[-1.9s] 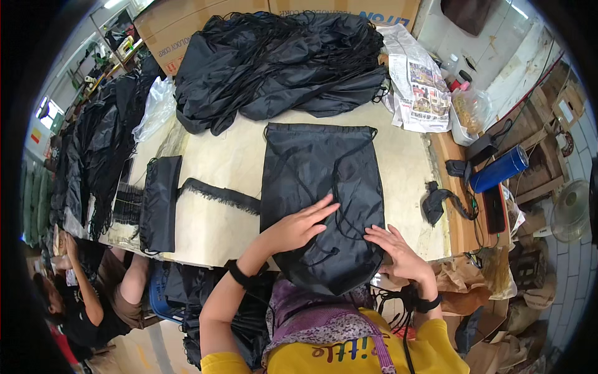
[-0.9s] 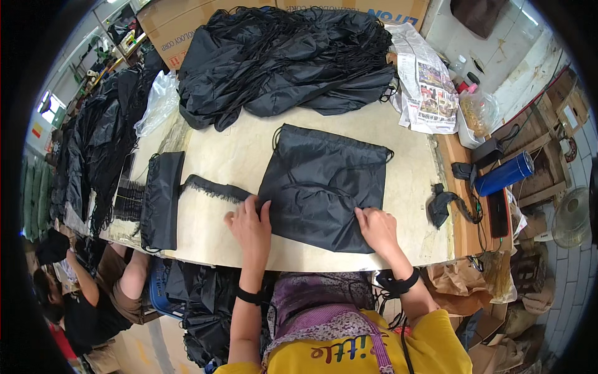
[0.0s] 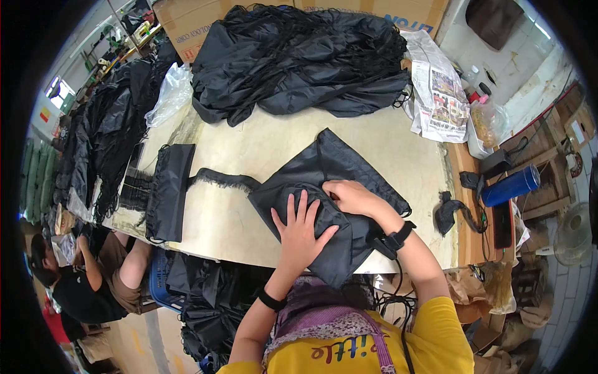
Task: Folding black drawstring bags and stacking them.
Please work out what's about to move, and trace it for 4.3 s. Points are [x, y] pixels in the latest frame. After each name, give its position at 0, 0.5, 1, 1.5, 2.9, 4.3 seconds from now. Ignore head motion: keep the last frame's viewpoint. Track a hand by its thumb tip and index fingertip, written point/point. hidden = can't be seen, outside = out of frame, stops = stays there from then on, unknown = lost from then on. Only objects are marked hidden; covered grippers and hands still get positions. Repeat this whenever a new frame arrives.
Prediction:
black drawstring bag: [327, 204] [332, 202] [309, 217] [309, 225] [305, 236] [169, 195]
left hand: [333, 228]/[314, 201] [336, 228]/[323, 203] [325, 231]/[317, 206] [269, 200]/[277, 198] [329, 246]/[320, 209] [179, 208]/[167, 196]
right hand: [336, 201]/[332, 195] [396, 207]/[391, 187] [356, 262]/[318, 253] [348, 273]/[314, 264] [322, 175]/[334, 166] [175, 157]/[178, 139]

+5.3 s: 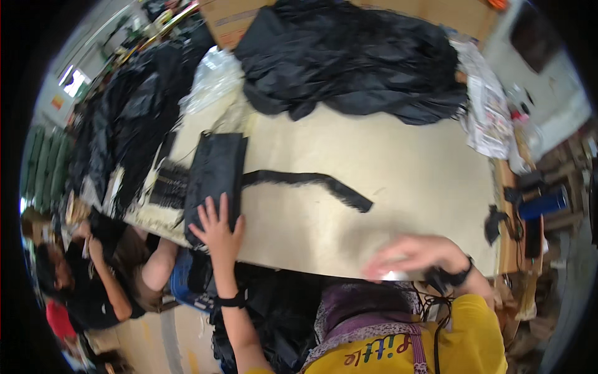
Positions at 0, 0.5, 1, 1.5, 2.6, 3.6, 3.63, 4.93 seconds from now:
black drawstring bag: hidden hidden hidden hidden [293, 37] [298, 33] [300, 31] [398, 200]
left hand: [239, 220]/[220, 198] [302, 235]/[292, 208] [314, 228]/[311, 207] [312, 234]/[310, 213] [287, 73]/[280, 56] [289, 52]/[286, 37] [296, 53]/[296, 35] [386, 261]/[398, 237]
right hand: [377, 271]/[363, 271] [449, 323]/[446, 319] outside [417, 365]/[415, 361] [468, 286]/[467, 282] [465, 282]/[468, 279] [465, 285]/[468, 282] [460, 209]/[461, 199]

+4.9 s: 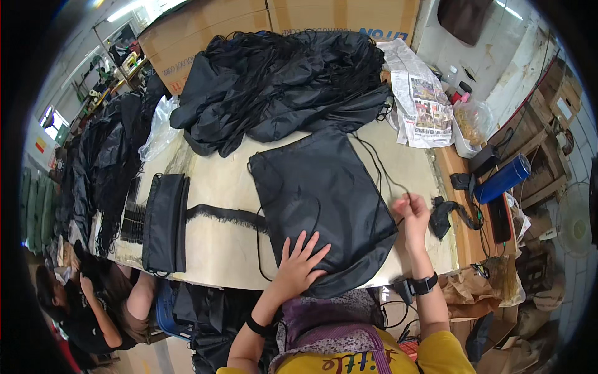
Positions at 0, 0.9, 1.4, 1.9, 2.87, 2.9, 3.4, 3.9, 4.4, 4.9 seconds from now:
black drawstring bag: [322, 210] [312, 216] [313, 217] [308, 208] [311, 230] [311, 230] [327, 230] [311, 232] [305, 243] [306, 249]
left hand: [323, 271]/[329, 246] [312, 264]/[311, 258] [317, 242]/[328, 221] [253, 252]/[252, 245] [317, 270]/[297, 233] [320, 269]/[299, 233] [334, 263]/[313, 230] [333, 251]/[314, 226] [278, 248]/[263, 234] [319, 244]/[302, 206]
right hand: [398, 207]/[397, 196] [354, 253]/[349, 230] [378, 268]/[359, 243] [367, 250]/[366, 245] [320, 230]/[319, 222] [321, 232]/[320, 223] [383, 218]/[388, 212] [364, 249]/[351, 233] [353, 285]/[319, 286] [345, 288]/[328, 272]

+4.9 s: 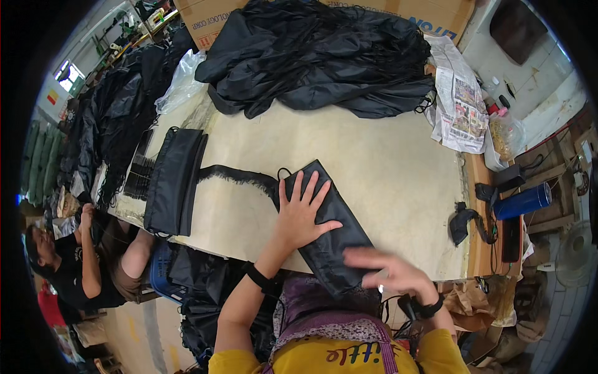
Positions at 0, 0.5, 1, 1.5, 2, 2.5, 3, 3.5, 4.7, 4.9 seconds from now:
black drawstring bag: [327, 229] [316, 216] [157, 180] [169, 177] stops
black drawstring bag: hidden hidden hidden hidden [219, 50] [234, 21] [348, 172] [351, 190] [356, 198] [354, 202]
left hand: [337, 226]/[327, 183] [316, 234]/[285, 198] [144, 216]/[138, 202] [186, 193]/[176, 176] [194, 196]/[184, 179] [194, 193]/[183, 175] [305, 231]/[311, 210] [342, 247]/[341, 211] [331, 256]/[333, 192] [323, 257]/[332, 194]
right hand: [357, 276]/[343, 257] [340, 182]/[335, 179] [180, 143]/[180, 138] [188, 149]/[196, 138] [196, 104]/[196, 92] [282, 10]/[279, 4] [368, 253]/[357, 243] [409, 220]/[415, 196] [382, 290]/[394, 284] [386, 281]/[393, 270]

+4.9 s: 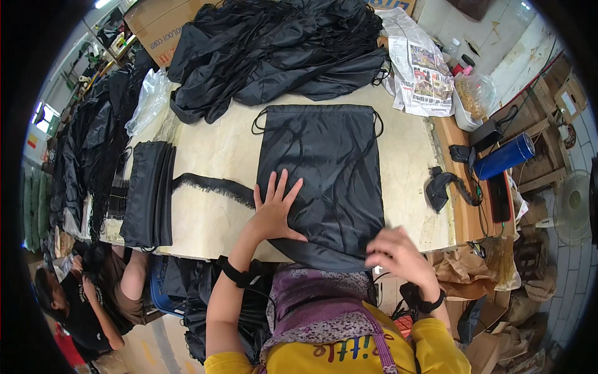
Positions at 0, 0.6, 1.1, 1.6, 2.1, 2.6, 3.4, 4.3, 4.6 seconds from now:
black drawstring bag: [321, 184] [319, 182] [322, 184] [323, 187] [324, 190] [318, 182] [314, 194] [322, 190] [292, 205]
left hand: [302, 246]/[300, 181] [311, 225]/[315, 193] [312, 232]/[308, 191] [323, 223]/[318, 180] [261, 242]/[279, 216] [261, 195]/[253, 197] [320, 234]/[304, 202] [331, 223]/[311, 193] [310, 225]/[300, 201]
right hand: [368, 260]/[373, 248] [339, 249]/[331, 209] [350, 257]/[341, 216] [362, 195]/[369, 168] [389, 249]/[370, 234] [367, 215]/[376, 203] [327, 203]/[299, 170] [375, 190]/[369, 179] [340, 254]/[298, 242]

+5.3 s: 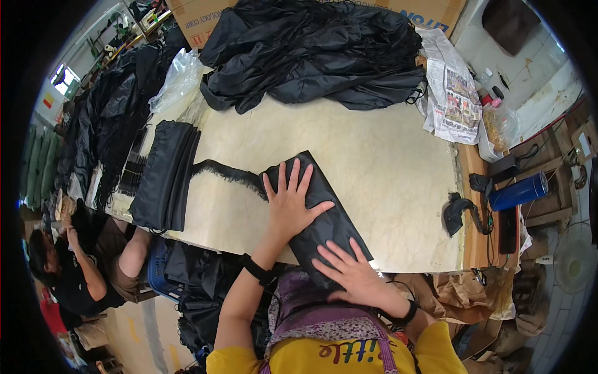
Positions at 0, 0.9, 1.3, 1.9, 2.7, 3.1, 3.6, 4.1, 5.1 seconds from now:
black drawstring bag: [316, 217] [199, 175] [182, 178] [190, 181] [190, 181] [221, 190] [238, 189] [181, 165] [192, 181]
black drawstring bag: hidden hidden hidden [254, 48] [323, 182] [314, 176] [324, 163] stops
left hand: [332, 205]/[313, 166] [167, 219]/[159, 201] [161, 178]/[151, 160] unknown
right hand: [338, 287]/[318, 264] [206, 131]/[203, 122] [178, 147]/[183, 141] [258, 38]/[267, 33] [349, 260]/[355, 248] [354, 236]/[349, 218] [225, 163]/[230, 162] [175, 123]/[178, 119] [188, 129]/[208, 123]

